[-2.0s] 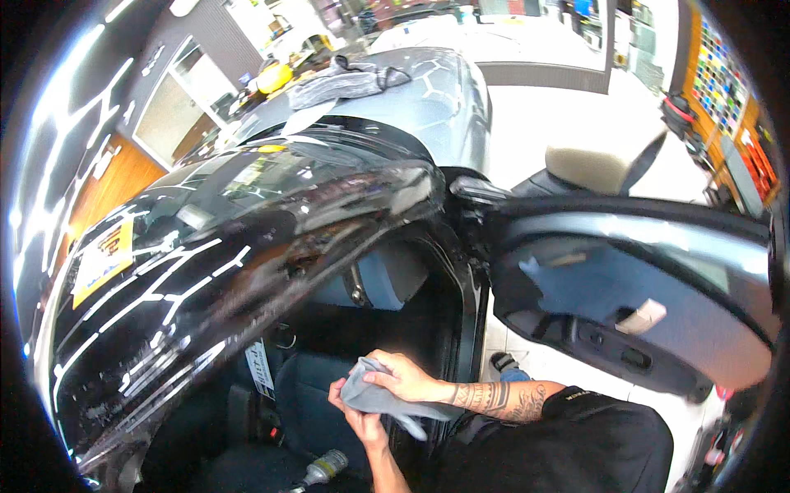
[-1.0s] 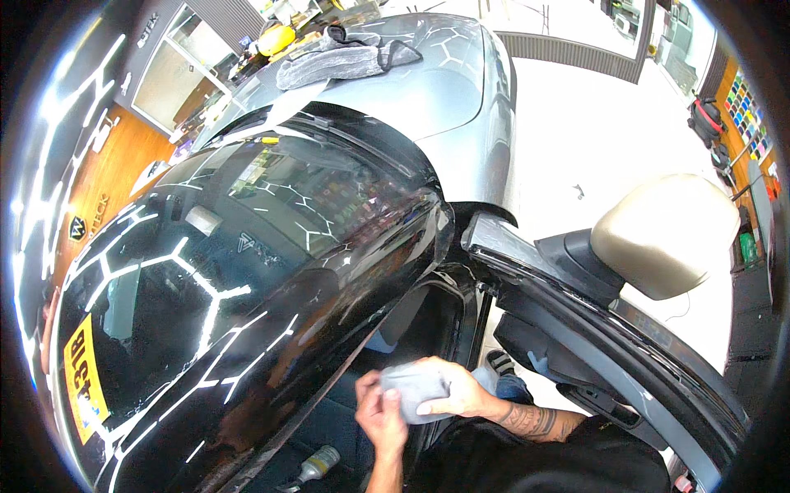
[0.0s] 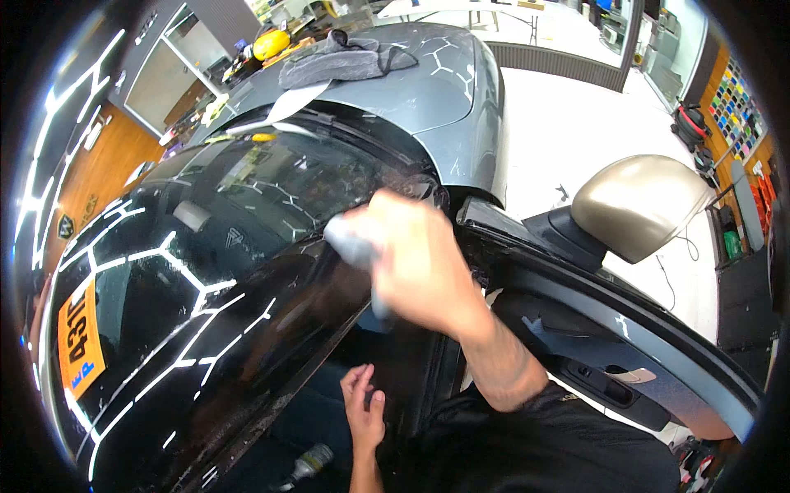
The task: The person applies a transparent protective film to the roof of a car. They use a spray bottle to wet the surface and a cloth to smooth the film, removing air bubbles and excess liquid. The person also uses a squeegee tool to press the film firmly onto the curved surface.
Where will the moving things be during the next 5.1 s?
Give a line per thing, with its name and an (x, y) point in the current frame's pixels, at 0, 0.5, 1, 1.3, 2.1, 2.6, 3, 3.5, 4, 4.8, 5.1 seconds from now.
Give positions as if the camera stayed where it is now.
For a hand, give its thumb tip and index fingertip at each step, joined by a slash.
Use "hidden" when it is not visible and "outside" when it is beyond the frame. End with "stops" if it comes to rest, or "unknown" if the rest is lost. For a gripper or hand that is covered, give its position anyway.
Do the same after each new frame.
light grey microfiber cloth: (358, 250) (369, 406) (378, 380) (343, 368) (347, 319) (382, 319) (428, 289) (350, 378) (419, 342) (373, 342) (374, 344)
transparent protective film: (290, 339) (290, 339) (265, 361) (242, 381) (269, 411) (277, 374) (267, 379) (229, 462) outside outside outside
left hand: (380, 392)/(370, 367) (348, 387)/(330, 369) (307, 407)/(285, 385) (310, 412)/(282, 387) (293, 445)/(251, 408) (265, 466)/(229, 440) (265, 472)/(225, 439) outside/(192, 473) outside outside (206, 474)/(199, 474)
right hand: (384, 246)/(354, 224) (386, 405)/(345, 399) (395, 370)/(340, 347) (331, 382)/(293, 370) (355, 318)/(348, 298) (404, 317)/(380, 292) (418, 237)/(409, 228) (326, 333)/(316, 311) (385, 279)/(367, 253) (318, 289)/(295, 264) (311, 288)/(295, 261)

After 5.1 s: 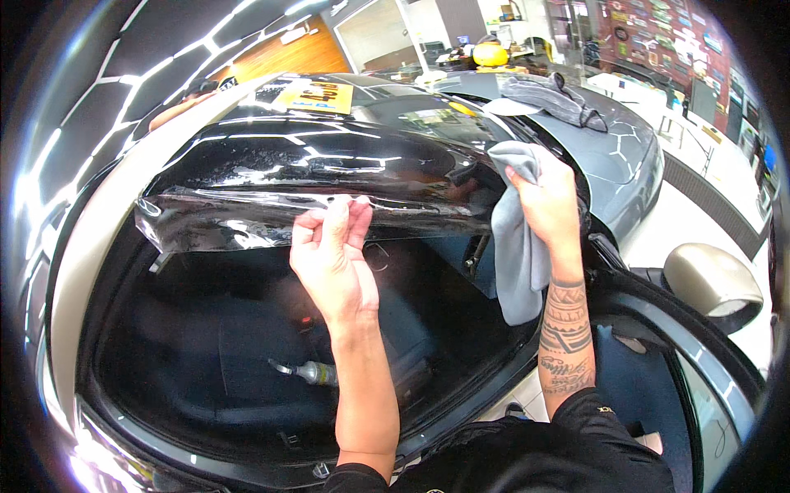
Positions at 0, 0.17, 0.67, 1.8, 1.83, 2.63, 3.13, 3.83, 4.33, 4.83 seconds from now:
light grey microfiber cloth: (517, 234) (517, 238) (517, 239) (383, 232) (289, 265) (471, 239) (460, 259) (387, 251) (385, 246) (285, 280)
transparent protective film: (346, 203) (349, 202) (362, 200) (379, 195) (377, 200) (328, 203) (321, 197) (338, 203) (392, 196) (374, 189)
left hand: (338, 210)/(329, 208) (339, 210)/(328, 216) (334, 211)/(325, 223) (317, 223)/(329, 194) (318, 225)/(326, 199) (340, 210)/(339, 219) (321, 218)/(322, 226) (285, 207)/(284, 204) (300, 202)/(295, 202) (220, 233)/(223, 215)
right hand: (511, 171)/(511, 153) (510, 173)/(506, 152) (508, 167)/(507, 152) (298, 177)/(303, 162) (296, 178)/(300, 164) (406, 190)/(405, 170) (387, 213)/(394, 197) (370, 164)/(374, 135) (290, 196)/(290, 172) (259, 229)/(246, 206)

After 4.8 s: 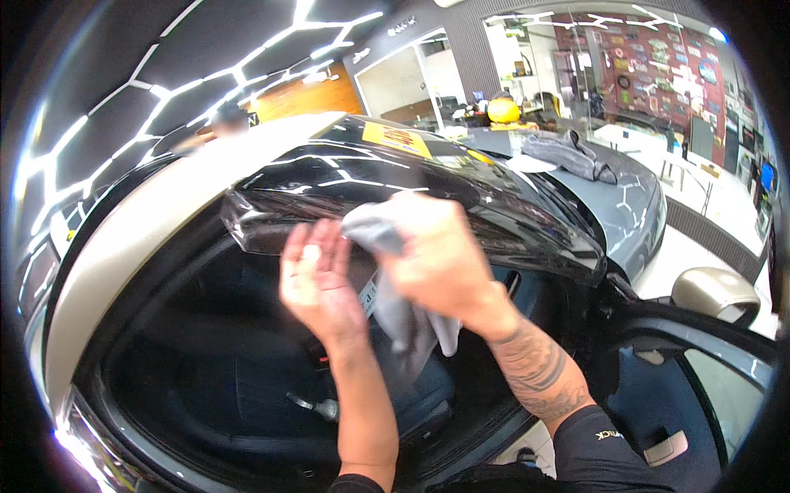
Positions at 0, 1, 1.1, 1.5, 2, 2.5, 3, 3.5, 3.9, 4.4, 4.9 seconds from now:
light grey microfiber cloth: (397, 290) (423, 224) (416, 226) (411, 234) (426, 218) (396, 201) (361, 216) (374, 197) (391, 225) (380, 233) (336, 342)
transparent protective film: (463, 222) (349, 230) (339, 232) (333, 237) (340, 227) (346, 233) (312, 236) (314, 222) (330, 213) (344, 217) (433, 225)
left hand: (311, 244)/(310, 229) (231, 199)/(240, 202) (228, 195)/(235, 200) (228, 182)/(234, 186) (220, 182)/(227, 188) (222, 191)/(231, 193) (220, 199)/(237, 199) (227, 211)/(243, 215) (262, 202)/(270, 206) (258, 200)/(266, 204) (212, 211)/(252, 207)
right hand: (377, 240)/(364, 218) (363, 178)/(357, 167) (346, 183)/(340, 168) (343, 182)/(338, 162) (358, 163)/(345, 150) (325, 177)/(287, 191) (276, 173)/(235, 193) (323, 100)/(319, 79) (324, 142)/(333, 134) (339, 139)/(343, 126) (327, 279)/(330, 252)

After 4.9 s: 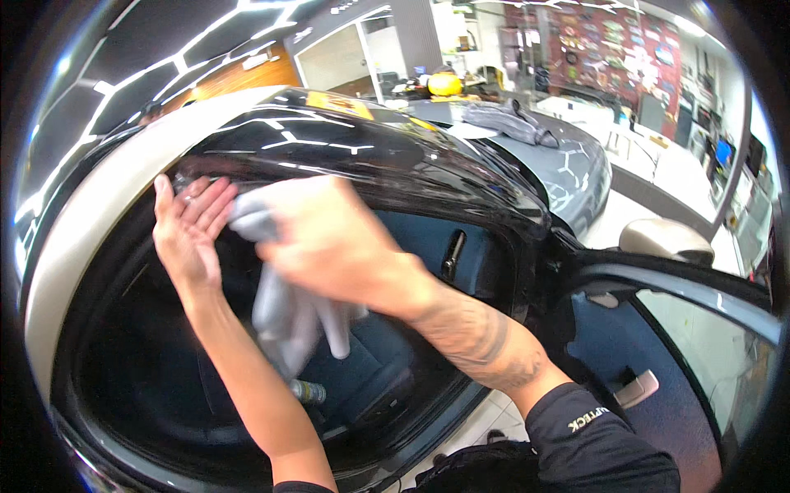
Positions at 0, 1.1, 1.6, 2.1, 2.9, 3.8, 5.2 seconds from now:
light grey microfiber cloth: (290, 296) (290, 225) (537, 251) (494, 213) (520, 261) (512, 267) (543, 255)
transparent protective film: (377, 179) (388, 176) (409, 195) (427, 188) (407, 171) (417, 184) (425, 208)
left hand: (162, 178)/(200, 175) (275, 203)/(283, 192) (322, 200)/(332, 190) (466, 207)/(465, 207) (406, 202)/(405, 190) (505, 222)/(501, 220) (527, 227)/(523, 229)
right hand: (277, 231)/(278, 204) (192, 207)/(206, 192) (537, 181)/(539, 171) (510, 221)/(506, 203) (496, 223)/(491, 203) (521, 257)/(520, 240) (550, 236)/(549, 226)

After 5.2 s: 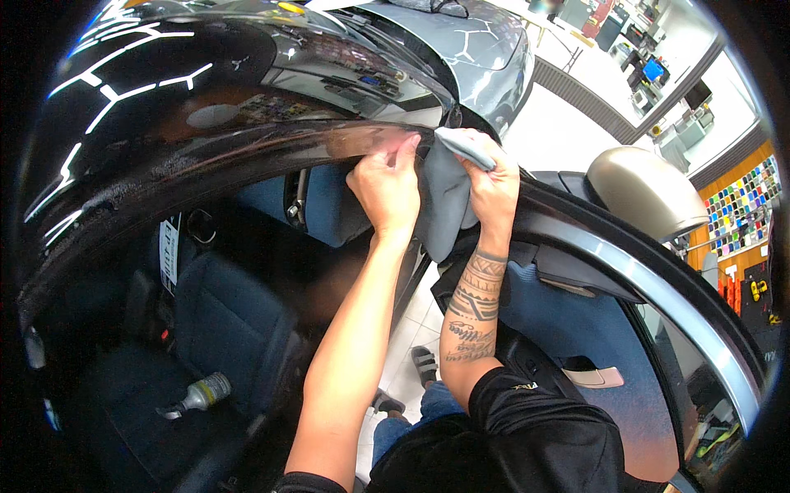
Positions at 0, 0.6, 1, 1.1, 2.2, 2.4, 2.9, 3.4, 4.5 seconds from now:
light grey microfiber cloth: (446, 185) (433, 162) (438, 191) (439, 192) (446, 234) (441, 247) (435, 252) (429, 253) (81, 379)
transparent protective film: (222, 145) (208, 147) (215, 149) (217, 145) (197, 140) (183, 140) (164, 148) (159, 154) hidden
left hand: (412, 138)/(405, 140) (409, 144)/(403, 140) (378, 146)/(370, 137) (378, 147)/(370, 139) (380, 122)/(362, 136) (373, 125)/(362, 134) (369, 125)/(357, 131) (360, 130)/(356, 132) unknown
right hand: (458, 151)/(455, 135) (436, 158)/(434, 135) (452, 147)/(453, 125) (450, 147)/(450, 126) (452, 208)/(449, 183) (451, 208)/(448, 185) (448, 207)/(445, 185) (444, 207)/(444, 184) unknown

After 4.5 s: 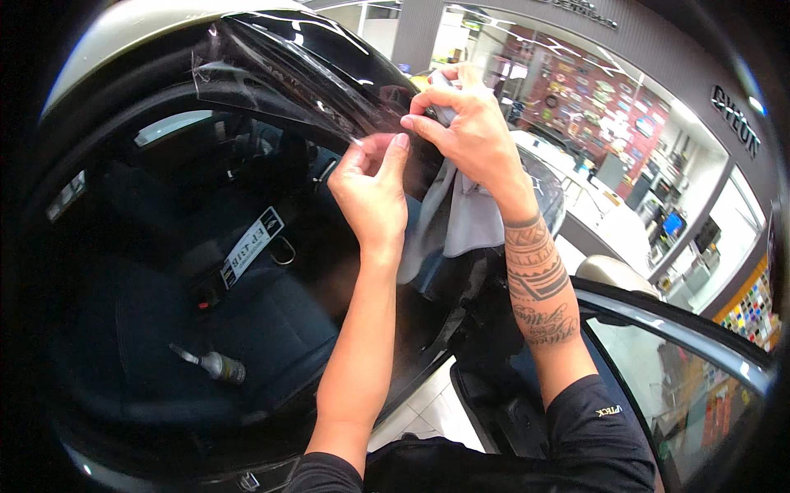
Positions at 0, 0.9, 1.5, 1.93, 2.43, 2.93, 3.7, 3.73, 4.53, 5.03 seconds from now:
light grey microfiber cloth: (457, 203) (456, 193) (453, 199) (461, 191) (463, 199) (465, 175) (442, 250) (443, 249) (478, 161) (454, 178)
transparent protective film: (346, 108) (357, 103) (357, 107) (360, 111) (363, 116) (387, 120) (435, 96) (435, 95) (399, 115) (343, 111)
left hand: (404, 138)/(398, 138) (408, 146)/(407, 144) (405, 149)/(403, 144) (397, 150)/(400, 147) (408, 158)/(398, 139) (476, 194)/(397, 144) (524, 195)/(432, 136) (524, 194)/(432, 136) (432, 162)/(381, 137) (322, 114)/(290, 85)
right hand: (413, 124)/(419, 110) (420, 127)/(428, 105) (419, 126)/(425, 103) (426, 124)/(432, 107) (412, 129)/(428, 110) (418, 130)/(432, 111) (438, 120)/(451, 107) (439, 120)/(452, 108) (438, 127)/(448, 111) (403, 117)/(423, 95)

